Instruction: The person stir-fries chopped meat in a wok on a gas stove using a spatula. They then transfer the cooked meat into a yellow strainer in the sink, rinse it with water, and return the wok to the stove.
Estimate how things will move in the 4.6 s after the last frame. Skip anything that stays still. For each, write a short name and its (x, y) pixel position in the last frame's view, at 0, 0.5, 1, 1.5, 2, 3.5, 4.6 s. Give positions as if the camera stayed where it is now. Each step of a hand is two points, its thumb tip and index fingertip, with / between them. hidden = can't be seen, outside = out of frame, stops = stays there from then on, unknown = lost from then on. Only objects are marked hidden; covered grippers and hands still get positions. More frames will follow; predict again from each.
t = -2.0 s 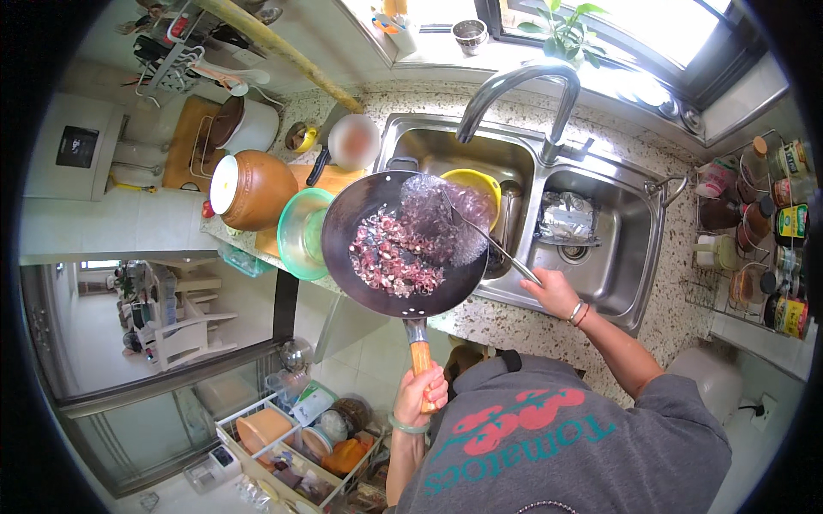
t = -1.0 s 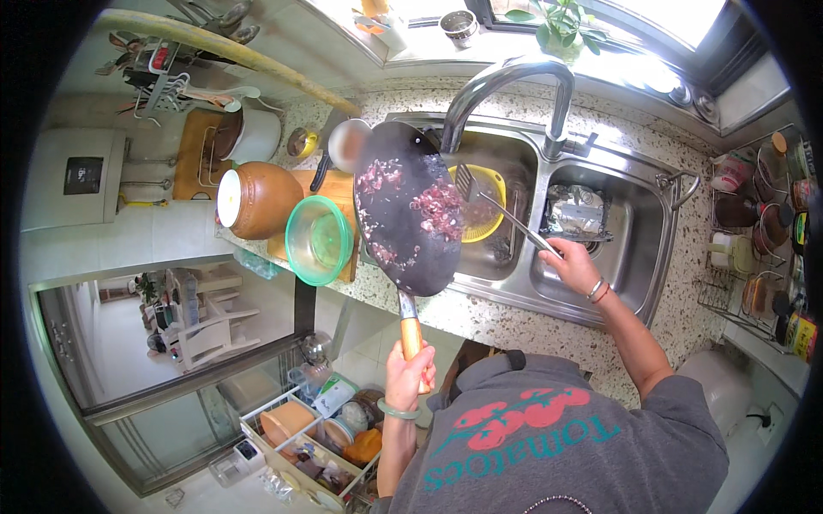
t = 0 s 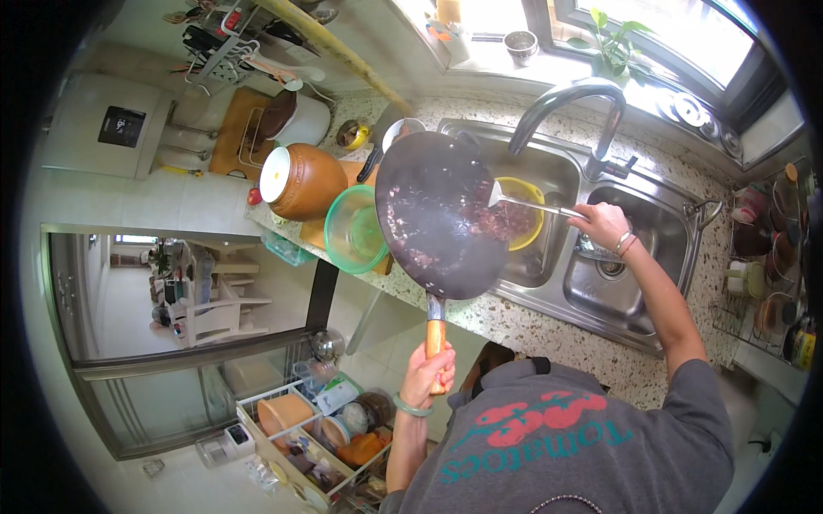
black wok with wooden handle: (441, 215) (448, 214) (450, 211) (445, 213) (447, 209) (455, 205) (461, 202)
slotted metal spatula: (536, 207) (491, 206) (481, 210) (498, 224) (523, 209) (535, 204) (535, 232)
chopped meat: (492, 218) (501, 206) (501, 207) (494, 207) (500, 211) (520, 212) (520, 212)
right hand: (568, 220)/(576, 214) (542, 210)/(544, 203) (537, 214)/(538, 209) (555, 220)/(556, 208) (566, 213)/(571, 200) (566, 223)/(576, 218) (572, 234)/(578, 224)

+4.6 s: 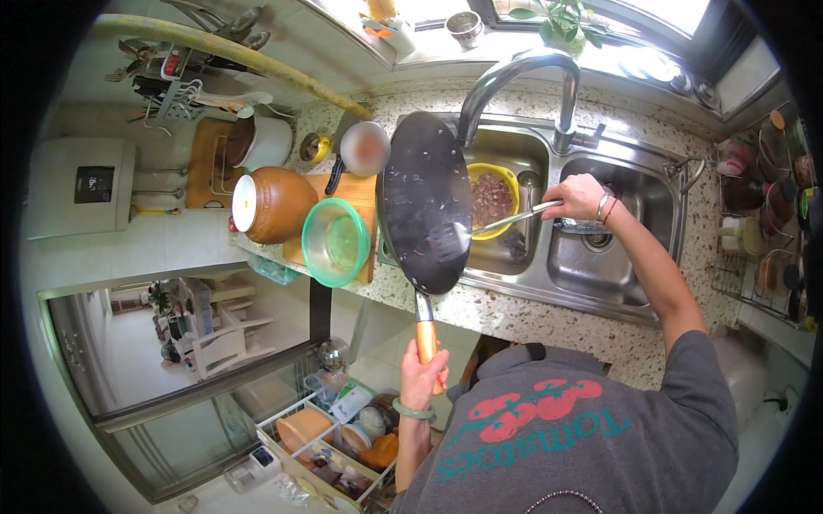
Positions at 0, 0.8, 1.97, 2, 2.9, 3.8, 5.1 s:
black wok with wooden handle: (426, 203) (417, 216) (412, 215) (413, 214) (409, 216) (450, 214) (423, 208)
slotted metal spatula: (509, 220) (516, 192) (516, 227) (515, 226) (517, 231) hidden (512, 272)
left hand: (446, 352)/(436, 344) (440, 366)/(435, 357) (438, 362)/(432, 352) (438, 361)/(433, 351) (420, 356)/(426, 347) (450, 353)/(455, 347) (444, 348)/(443, 346)
right hand: (548, 216)/(554, 204) (558, 208)/(573, 203) (559, 260)/(565, 254) (558, 261)/(564, 254) (547, 269)/(540, 249) (606, 114)/(613, 134) (418, 334)/(429, 342)

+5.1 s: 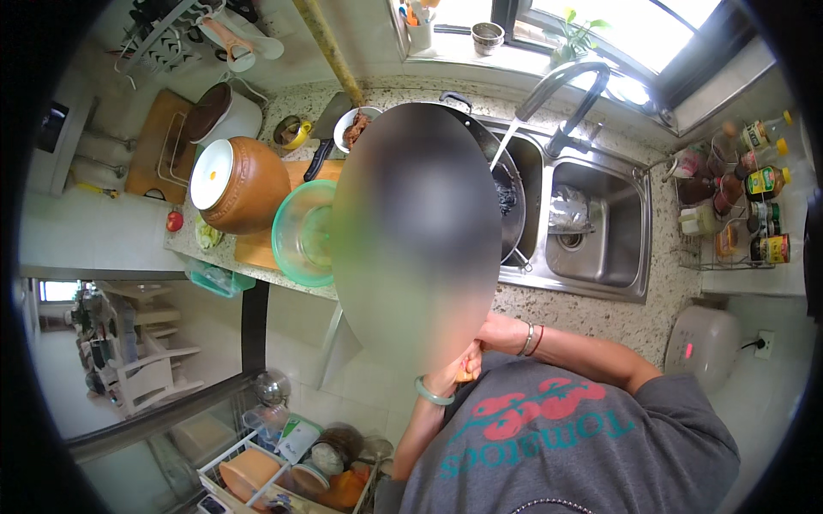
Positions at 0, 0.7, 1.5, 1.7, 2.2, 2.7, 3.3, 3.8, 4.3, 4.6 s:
black wok with wooden handle: (450, 186) (469, 181) (456, 197) (471, 194) (442, 180) (460, 161) (428, 165) (455, 372) (638, 485) (624, 513)
left hand: (474, 339)/(472, 337) (486, 332)/(480, 340) (455, 335)/(458, 338) (459, 334)/(459, 339) (460, 331)/(459, 328) (474, 336)/(457, 327) (412, 345)/(392, 332) (407, 456)/(420, 437) outside outside
right hand: (449, 324)/(452, 336) (466, 320)/(467, 321) (440, 325)/(436, 338) (445, 323)/(441, 336) (437, 321)/(434, 336) (448, 333)/(448, 350) (373, 346)/(374, 348) (394, 454)/(393, 438) (544, 509)/(542, 496) outside/(566, 513)

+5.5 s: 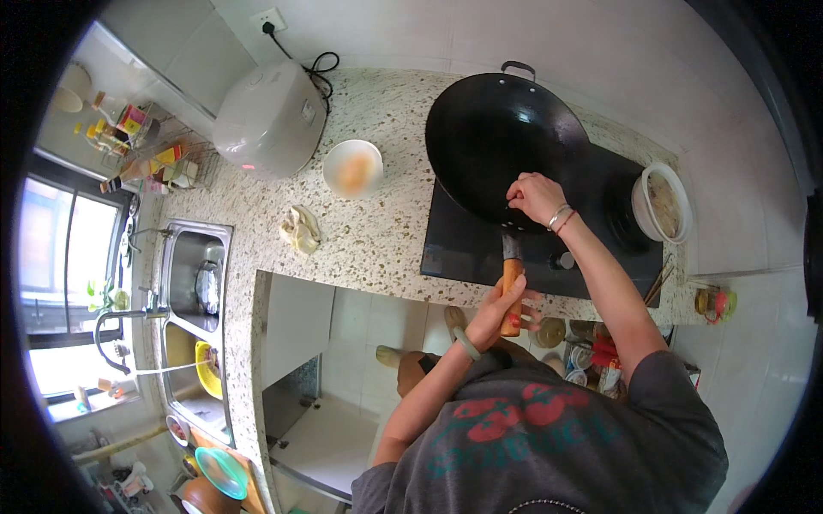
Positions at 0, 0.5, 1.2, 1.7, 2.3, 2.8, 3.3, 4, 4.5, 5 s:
black wok with wooden handle: (507, 148) (481, 133) stops
slotted metal spatula: hidden hidden (199, 371) (172, 375) (175, 355) (176, 379) (176, 367) (176, 364) (176, 372) (190, 343)
yellow plastic strainer: (208, 369) (208, 369) (229, 361) (212, 365) (198, 359) (196, 366) (205, 373) (198, 365) (186, 368) (194, 365)
chopped meat: hidden hidden (217, 365) (199, 373) (182, 365) (181, 373) (188, 379) (180, 371) (168, 375) (177, 372)
left hand: (518, 280)/(528, 278) (400, 298)/(414, 287) (245, 378)/(250, 380) (232, 381)/(235, 379) (219, 383)/(221, 378) (215, 385)/(217, 380) (223, 394)/(224, 388) (217, 389)/(218, 383) (204, 387)/(201, 387) (212, 390)/(212, 383)
right hand: (514, 205)/(516, 201) (464, 192)/(466, 191) (226, 348)/(227, 343) (203, 359)/(203, 354) (217, 345)/(207, 337) (213, 365)/(207, 357) (216, 360)/(206, 351) (218, 361)/(208, 352) (214, 368)/(205, 358) (226, 345)/(222, 335)

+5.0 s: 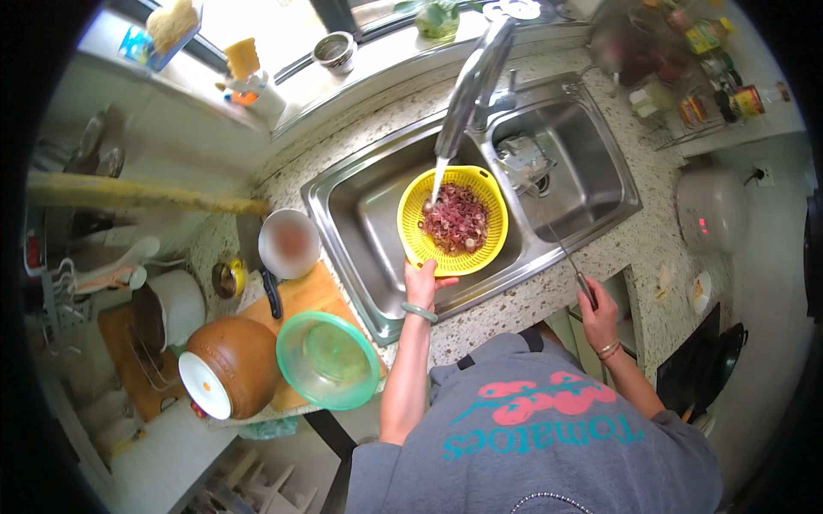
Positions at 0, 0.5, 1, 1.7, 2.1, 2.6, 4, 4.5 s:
slotted metal spatula: (564, 251) (629, 220) (638, 211) stops
yellow plastic strainer: (451, 221) (451, 213) (419, 228) (421, 246) (417, 237) (436, 222) (536, 164) (597, 208)
chopped meat: (454, 220) (455, 210) (419, 228) (420, 247) (420, 239) (439, 223) (535, 170) (595, 208)
left hand: (429, 261)/(426, 248) (447, 258)/(446, 249) (415, 270)/(399, 259) (409, 282)/(399, 275) (409, 270)/(402, 261) (420, 263)/(420, 253) (517, 170)/(510, 170) (665, 368)/(657, 366)
right hand: (581, 293)/(584, 278) (605, 251)/(618, 247) (613, 242)/(628, 240) (525, 88)/(525, 81) (503, 254)/(497, 247) (488, 240)/(484, 234) (629, 364)/(623, 358) (665, 419)/(657, 419)

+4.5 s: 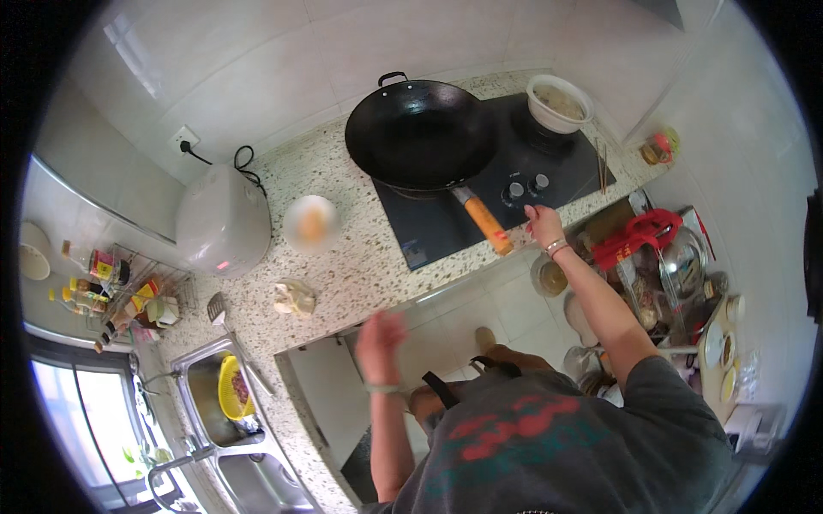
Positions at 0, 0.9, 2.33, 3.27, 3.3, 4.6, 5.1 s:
left hand: (371, 318)/(387, 307) (492, 223)/(491, 226) (522, 233)/(528, 225) (484, 229)/(470, 221) (485, 230)/(471, 221) (324, 300)/(313, 286) (268, 356)/(248, 353)
right hand: (524, 206)/(527, 216) (507, 189)/(522, 189) (524, 189)/(519, 177) (472, 213)/(458, 237) (470, 217)/(460, 238) (376, 314)/(372, 322) (334, 329)/(333, 336)

